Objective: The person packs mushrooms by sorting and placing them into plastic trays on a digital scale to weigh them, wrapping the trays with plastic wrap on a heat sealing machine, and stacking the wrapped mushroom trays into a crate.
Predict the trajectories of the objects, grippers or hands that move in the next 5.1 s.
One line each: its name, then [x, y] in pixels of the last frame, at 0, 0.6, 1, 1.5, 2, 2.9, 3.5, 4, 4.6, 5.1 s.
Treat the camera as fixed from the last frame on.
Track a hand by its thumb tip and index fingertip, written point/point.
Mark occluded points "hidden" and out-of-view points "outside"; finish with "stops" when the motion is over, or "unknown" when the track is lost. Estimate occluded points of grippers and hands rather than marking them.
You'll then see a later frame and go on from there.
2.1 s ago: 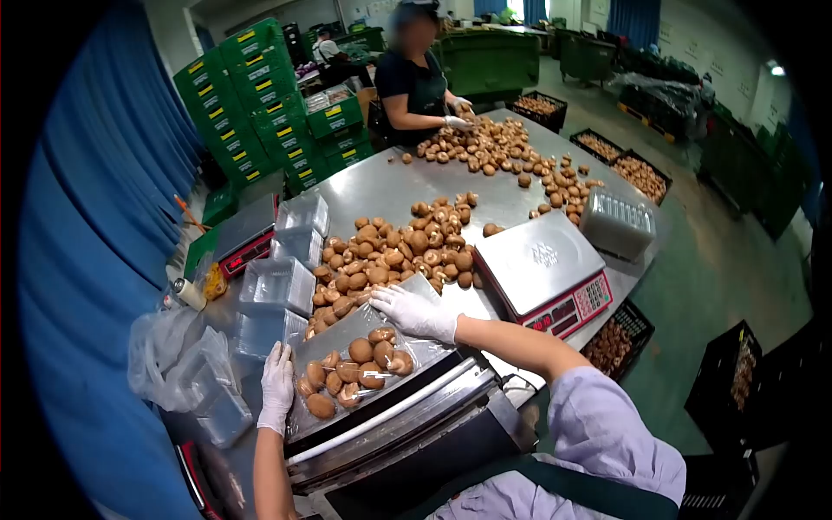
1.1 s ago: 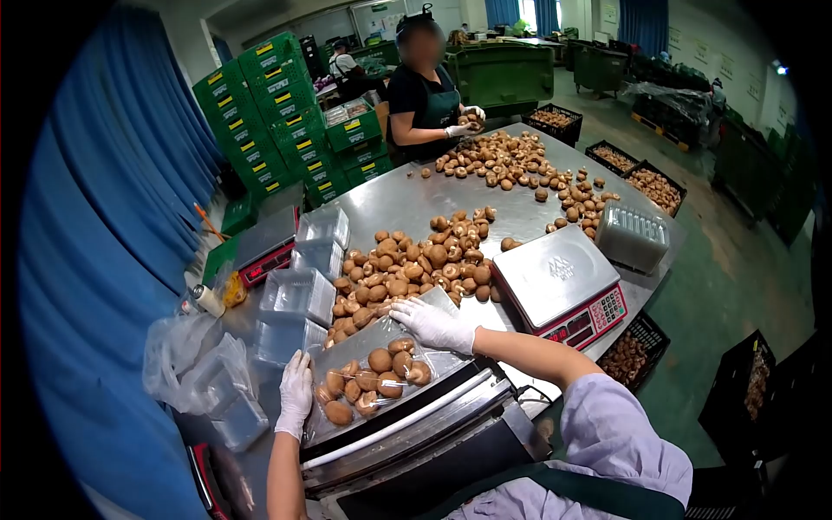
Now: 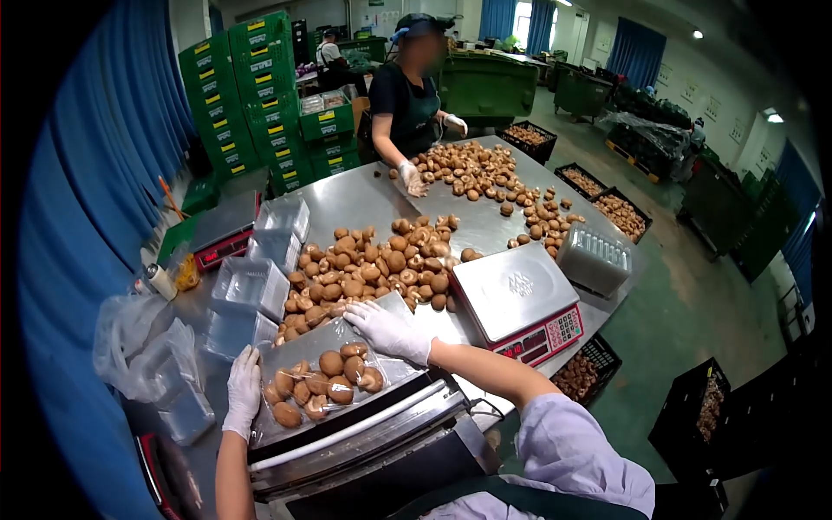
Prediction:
film-wrapped tray of mushrooms: [321, 382] [322, 381] [322, 381] [322, 381] [321, 382] [321, 384] [392, 491] [415, 500] [433, 512] [434, 517]
right hand: [362, 331]/[347, 315] [358, 330]/[348, 313] [357, 329]/[348, 313] [357, 330]/[348, 313] [360, 333]/[347, 320] [364, 353]/[379, 361] [442, 459]/[447, 454] [469, 466]/[468, 474] [455, 444]/[440, 456] [421, 498]/outside

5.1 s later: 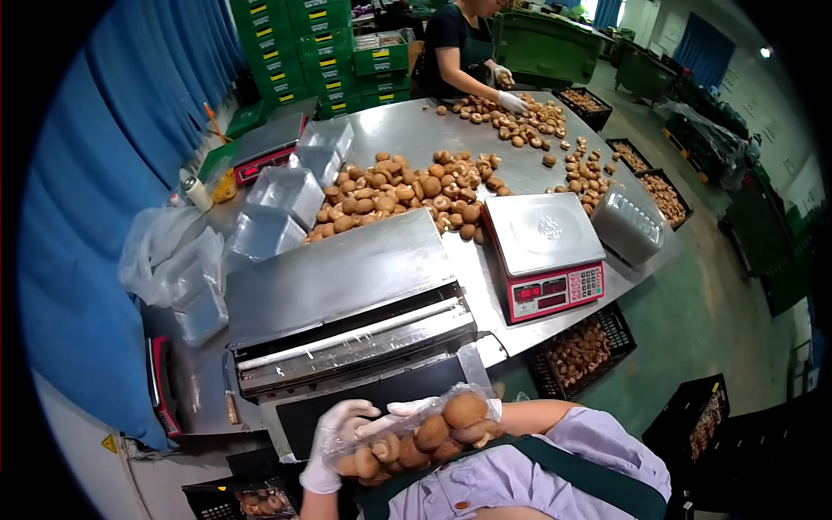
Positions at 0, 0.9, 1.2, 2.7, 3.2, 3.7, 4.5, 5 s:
film-wrapped tray of mushrooms: [413, 438] [401, 465] outside hidden hidden [259, 503] [258, 506] hidden
left hand: [356, 413]/[369, 406] [375, 507]/[393, 509] outside unknown
right hand: [405, 411]/[377, 438] [434, 417]/[428, 421] [430, 414]/[428, 419] unknown

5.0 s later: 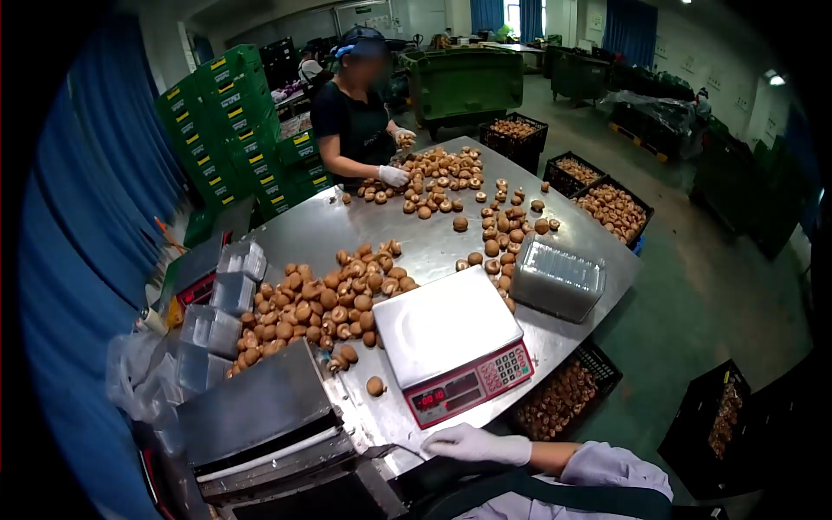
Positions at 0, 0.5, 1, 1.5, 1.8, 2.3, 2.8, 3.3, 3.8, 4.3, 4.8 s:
left hand: [234, 512]/[227, 495] [379, 433]/[378, 426] [368, 387]/[362, 386] stops
right hand: [430, 448]/[422, 447] [567, 189]/[555, 188] [482, 315]/[475, 316] [465, 336]/[461, 335] [466, 328]/[459, 331] [451, 189]/[438, 200] [472, 273]/[464, 280] [531, 266]/[531, 259] [533, 270]/[534, 264] [532, 270]/[532, 268] [532, 274]/[533, 272]

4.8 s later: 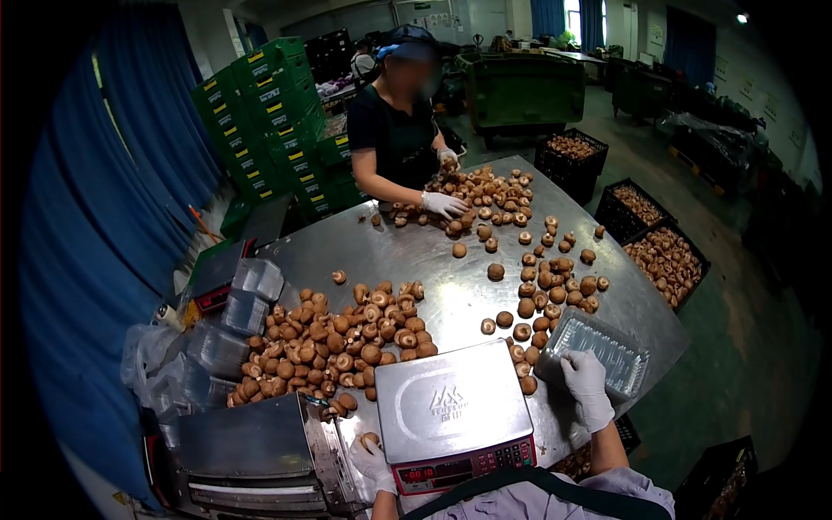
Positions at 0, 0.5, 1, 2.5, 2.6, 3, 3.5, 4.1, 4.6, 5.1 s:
clear plastic tray: [599, 354] [599, 353] [596, 355] [452, 405] stops
handful of brown mushrooms: hidden hidden [389, 353] [386, 348] [382, 347] [370, 345] [361, 354] [354, 346] [399, 370] [462, 402]
single brown mushroom: [369, 441] [370, 441] [370, 441] [369, 396] [368, 394] [369, 389] hidden hidden hidden hidden
left hand: [368, 439]/[359, 437] [369, 435]/[365, 432] [368, 441]/[361, 439] [327, 377]/[348, 373] [326, 375]/[347, 370] [327, 365]/[344, 364] [342, 354]/[346, 349] [336, 338]/[322, 337] [393, 369]/[366, 355] [461, 422]/[438, 396]
right hand: [562, 362]/[564, 357] [570, 368]/[573, 370] [578, 362]/[579, 364] [394, 302]/[404, 311] [386, 306]/[394, 314] [368, 317]/[373, 315] [363, 361]/[352, 320] [360, 356]/[342, 316] [418, 394]/[403, 339] [491, 404]/[488, 368]

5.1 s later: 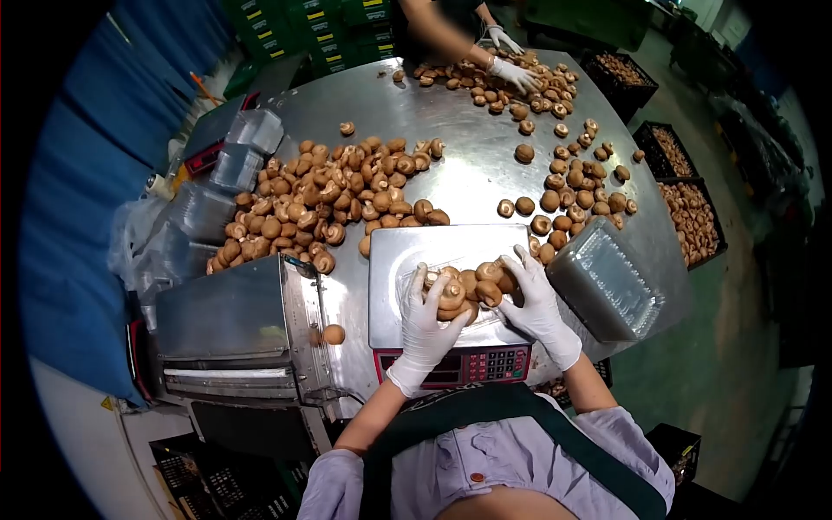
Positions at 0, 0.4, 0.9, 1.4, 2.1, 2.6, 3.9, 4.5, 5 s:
left hand: [463, 312]/[443, 275] [450, 307]/[428, 274] [445, 306]/[424, 274] [484, 301]/[472, 266] [485, 306]/[495, 286] [489, 334]/[508, 310] [476, 331]/[466, 278] stops
right hand: [499, 299]/[506, 255] [493, 306]/[495, 273] [486, 297]/[490, 270] [486, 309]/[484, 263] [510, 269]/[499, 239] [500, 272]/[496, 244] [508, 267]/[505, 247] [503, 278]/[493, 263] [501, 280]/[492, 266]

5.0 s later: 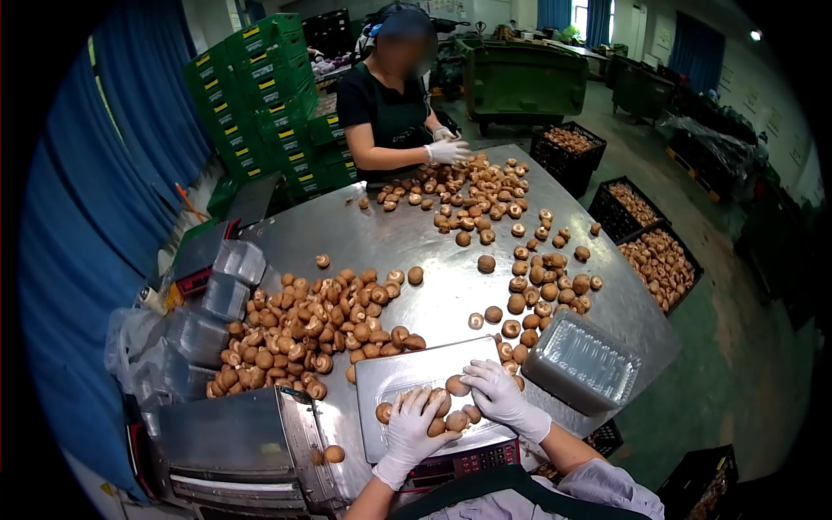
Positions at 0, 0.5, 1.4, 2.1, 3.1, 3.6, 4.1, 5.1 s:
round brown mushroom: [334, 454] [334, 454] [334, 454] hidden [363, 423] [402, 428] stops
small brown mushroom: hidden hidden hidden [315, 392] [315, 392] [349, 412] [341, 416] [346, 404]
left hand: [458, 435]/[441, 395] [461, 433]/[441, 395] [462, 441]/[454, 401] [354, 451]/[342, 436] [367, 435]/[356, 414] [360, 431]/[344, 412] [427, 413]/[405, 381] [353, 411]/[340, 394]
right hand: [476, 390]/[465, 380] [474, 389]/[465, 380] [473, 395]/[466, 379] [497, 407]/[491, 395] [506, 399]/[497, 391] [515, 391]/[508, 381] [479, 394]/[475, 372] [512, 385]/[511, 367]

